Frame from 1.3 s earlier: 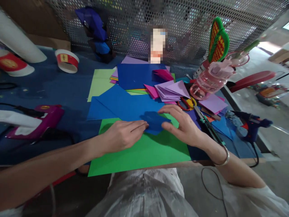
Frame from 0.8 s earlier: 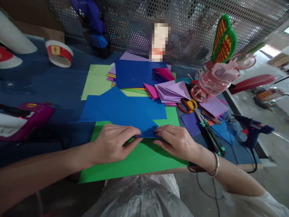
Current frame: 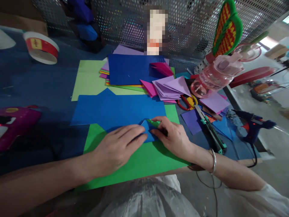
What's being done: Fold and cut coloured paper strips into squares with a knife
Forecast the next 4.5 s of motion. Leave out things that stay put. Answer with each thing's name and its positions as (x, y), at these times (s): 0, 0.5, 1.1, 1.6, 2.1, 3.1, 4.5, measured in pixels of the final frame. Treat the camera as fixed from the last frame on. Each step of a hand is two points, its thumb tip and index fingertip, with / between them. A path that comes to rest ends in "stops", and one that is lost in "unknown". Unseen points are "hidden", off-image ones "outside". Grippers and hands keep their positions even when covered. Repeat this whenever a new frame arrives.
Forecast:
blue paper strip: (122, 116) (121, 115) (122, 114) (122, 114) (124, 114) (126, 113) (129, 111)
left hand: (136, 140)/(145, 137) (133, 144)/(151, 138) (134, 144)/(152, 137) (144, 149)/(154, 137) (146, 152)/(152, 137) (144, 152)/(152, 136) (140, 152)/(153, 135)
right hand: (152, 128)/(152, 121) (154, 128)/(152, 121) (155, 127)/(152, 121) (155, 127)/(151, 121) (155, 134)/(158, 119) (160, 132)/(160, 117) (164, 130)/(162, 119)

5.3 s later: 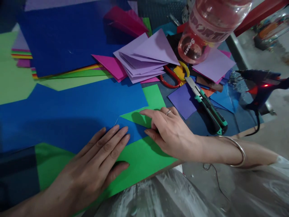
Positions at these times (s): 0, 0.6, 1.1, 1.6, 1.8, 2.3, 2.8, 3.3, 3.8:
blue paper strip: (76, 121) (76, 122) (72, 126) (69, 127) (68, 127) (70, 123) (71, 121) (71, 120) (65, 124)
left hand: (124, 160)/(133, 137) (124, 157)/(133, 136) (125, 156)/(133, 136) (120, 151)/(118, 141) (120, 149)/(116, 138) (115, 147)/(113, 142) (116, 139)/(112, 139) (117, 135)/(102, 141) (122, 137)/(106, 139)
right hand: (147, 127)/(141, 114) (163, 125)/(142, 111) (140, 134)/(143, 122) (139, 141)/(140, 140) (133, 142)/(137, 137) (124, 135)/(127, 119) (118, 131)/(120, 116) (114, 128)/(111, 112) (112, 134)/(102, 118)

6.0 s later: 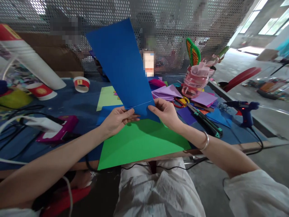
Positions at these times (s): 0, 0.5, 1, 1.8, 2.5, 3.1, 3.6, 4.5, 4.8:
blue paper strip: (126, 75) (130, 76) (136, 83) (137, 77) (135, 77) (138, 82) (126, 88) (115, 82) (116, 80)
left hand: (136, 111)/(137, 111) (137, 110)/(134, 112) (137, 112)/(137, 110) (136, 111)/(135, 111) (135, 111)/(134, 113) (131, 104)/(136, 112) (141, 114)/(138, 109) (137, 107)/(134, 106) (137, 108)/(134, 106)
right hand: (146, 107)/(148, 107) (145, 108)/(147, 109) (145, 109)/(149, 111) (146, 109)/(149, 112) (146, 110)/(149, 112) (147, 109)/(148, 111) (141, 116)/(146, 116) (140, 117)/(147, 119) (139, 117)/(148, 119)

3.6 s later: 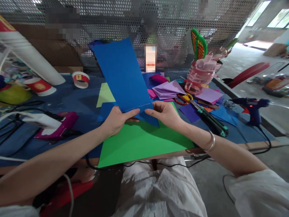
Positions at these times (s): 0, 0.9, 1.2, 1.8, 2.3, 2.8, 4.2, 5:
blue paper strip: (126, 83) (115, 76) (115, 73) (112, 76) (114, 73) (126, 88) (127, 102) (133, 112)
left hand: (143, 110)/(140, 105) (138, 103)/(135, 102) (138, 104)/(135, 102) (142, 112)/(138, 112) (146, 117)/(140, 119) (146, 116)/(133, 123) (134, 131)/(123, 136) (152, 128)/(150, 130)
right hand: (143, 112)/(148, 112) (141, 114)/(149, 116) (141, 114)/(150, 116) (140, 114)/(151, 117) (140, 122)/(147, 122) (142, 121)/(148, 121) (150, 128)/(159, 124) (154, 133)/(166, 129)

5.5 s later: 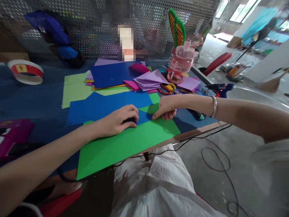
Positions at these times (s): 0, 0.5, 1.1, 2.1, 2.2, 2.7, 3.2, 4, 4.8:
blue paper strip: (114, 107) (114, 107) (114, 107) (109, 109) (109, 110) (115, 99) (115, 98) (119, 67) (120, 65)
left hand: (137, 123)/(135, 125) (137, 123)/(134, 125) (137, 123)/(135, 125) (122, 129)/(131, 111) (122, 128)/(130, 110) (101, 87)/(100, 92) (125, 103)/(121, 103) (127, 99)/(123, 98) (126, 101)/(119, 101)
right hand: (148, 124)/(161, 119) (157, 122)/(163, 114) (144, 126)/(158, 121) (136, 113)/(137, 107) (133, 117)/(131, 107) (133, 107)/(131, 101) (131, 104)/(132, 91) (134, 95)/(137, 96) (134, 97)/(134, 96)

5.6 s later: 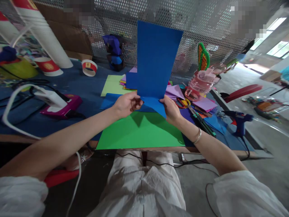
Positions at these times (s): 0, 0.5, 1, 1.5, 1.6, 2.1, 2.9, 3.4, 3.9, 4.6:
blue paper strip: (154, 71) (149, 73) (155, 73) (148, 80) (148, 80) (146, 81) (144, 82) (150, 87) (143, 92) (139, 110)
right hand: (157, 97)/(158, 101) (158, 101)/(155, 100) (154, 99)/(158, 105) (153, 99)/(156, 106) (153, 99)/(156, 105) (153, 100)/(156, 106) (157, 95)/(159, 104) (162, 90)/(160, 101) (153, 99)/(162, 108) (151, 113)/(152, 113)

